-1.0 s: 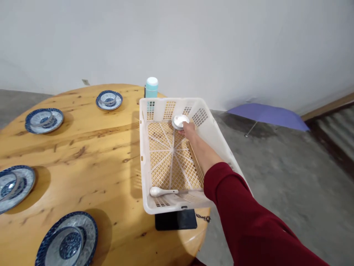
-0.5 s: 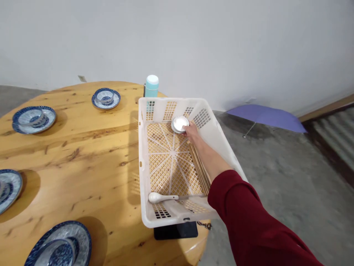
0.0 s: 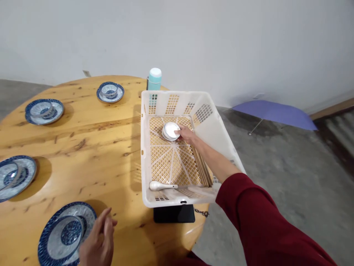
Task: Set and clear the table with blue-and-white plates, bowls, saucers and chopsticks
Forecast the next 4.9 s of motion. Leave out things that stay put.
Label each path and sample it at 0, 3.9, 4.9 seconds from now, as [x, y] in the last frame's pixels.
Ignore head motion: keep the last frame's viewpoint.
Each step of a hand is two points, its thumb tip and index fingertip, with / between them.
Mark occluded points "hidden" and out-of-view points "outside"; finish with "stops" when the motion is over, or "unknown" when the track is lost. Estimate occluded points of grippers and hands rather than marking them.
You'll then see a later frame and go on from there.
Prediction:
small white saucer: [172, 130] [92, 141] [122, 243]
left hand: [111, 221]/[109, 211] [54, 164]/[60, 161] outside
right hand: [173, 131]/[173, 126] [102, 145]/[100, 151] [129, 257]/[132, 252]

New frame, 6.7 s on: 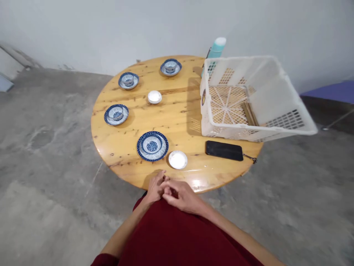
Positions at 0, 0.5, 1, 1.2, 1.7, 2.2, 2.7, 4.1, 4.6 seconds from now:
left hand: [167, 179]/[167, 172] [160, 191]/[162, 187] [144, 196]/[148, 193] [119, 196]/[125, 192] [79, 190]/[86, 186] [74, 168]/[84, 166] [82, 132]/[88, 134] [112, 106]/[109, 107] [111, 107]/[107, 107]
right hand: [166, 196]/[162, 193] [154, 224]/[152, 224] [148, 197]/[144, 197] [143, 183]/[141, 182] [98, 187]/[96, 187] [93, 160]/[90, 160] [99, 136]/[99, 136] [117, 121]/[116, 122] [116, 120]/[117, 123]

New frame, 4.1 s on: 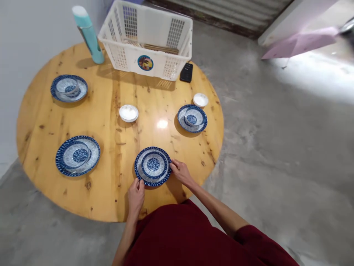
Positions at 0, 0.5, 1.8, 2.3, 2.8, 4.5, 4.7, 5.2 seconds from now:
small white saucer: [129, 112] [129, 112] [127, 114] [132, 112] [177, 145] [179, 153] stops
left hand: [142, 180]/[142, 188] [141, 184]/[140, 191] [120, 185]/[121, 181] [120, 183]/[120, 179] [121, 181]/[121, 177] [120, 183]/[120, 180] [120, 184]/[121, 181] [122, 185]/[123, 182]
right hand: [170, 163]/[169, 168] [168, 167]/[167, 170] [133, 115]/[138, 119] [140, 109]/[142, 111] [184, 143]/[186, 151] [181, 136]/[183, 143] [165, 127]/[165, 132] [135, 116]/[138, 119]

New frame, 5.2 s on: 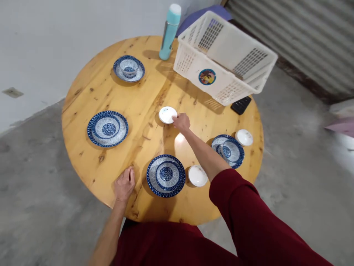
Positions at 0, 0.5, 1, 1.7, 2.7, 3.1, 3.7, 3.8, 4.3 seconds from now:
small white saucer: [168, 115] [172, 115] [143, 181] [117, 181] [123, 153] [126, 151] [125, 153] [125, 150] [132, 150]
left hand: [131, 172]/[132, 169] [133, 173]/[134, 170] [128, 183]/[131, 180] [58, 188]/[67, 184] [93, 118]/[87, 123] [98, 118]/[93, 121] [97, 116]/[93, 118] [97, 116]/[95, 119] [96, 112]/[94, 117]
right hand: [174, 116]/[174, 120] [178, 119]/[175, 125] [153, 180]/[155, 189] [123, 186]/[122, 189] [124, 158]/[121, 162] [125, 157]/[122, 159] [122, 157]/[120, 159] [122, 156]/[121, 159] [129, 156]/[129, 155]

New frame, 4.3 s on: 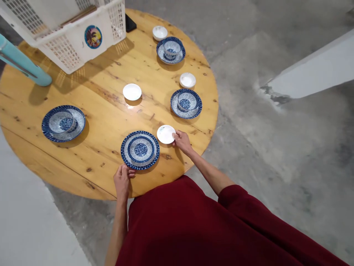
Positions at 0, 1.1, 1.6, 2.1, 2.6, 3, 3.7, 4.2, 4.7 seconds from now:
small white saucer: [166, 134] [165, 142] stops
small white saucer: [132, 92] [132, 92] [132, 97] [102, 137] [94, 149] [95, 150] [94, 150] [85, 148] [85, 148]
blue-and-white plate with bowl: [140, 151] [137, 159] stops
left hand: [126, 165]/[130, 169] [124, 165]/[129, 168] [120, 169]/[125, 168] [121, 172]/[125, 170] [122, 175]/[125, 171] [123, 175]/[125, 170] [124, 175]/[126, 171] [122, 175]/[127, 172] [122, 178]/[124, 175]
right hand: [173, 134]/[171, 136] [173, 117]/[170, 117] [141, 100]/[140, 102] [111, 132]/[111, 134] [103, 143]/[104, 145] [104, 143]/[104, 145] [104, 144]/[104, 143] [166, 150]/[168, 147] [170, 176]/[165, 176]

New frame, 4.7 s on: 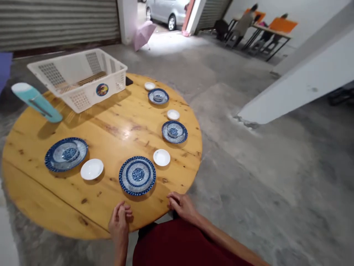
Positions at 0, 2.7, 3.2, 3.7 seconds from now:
left hand: [123, 204]/[125, 202] [209, 91]/[209, 92] [195, 78]/[195, 79] [181, 69]/[180, 72]

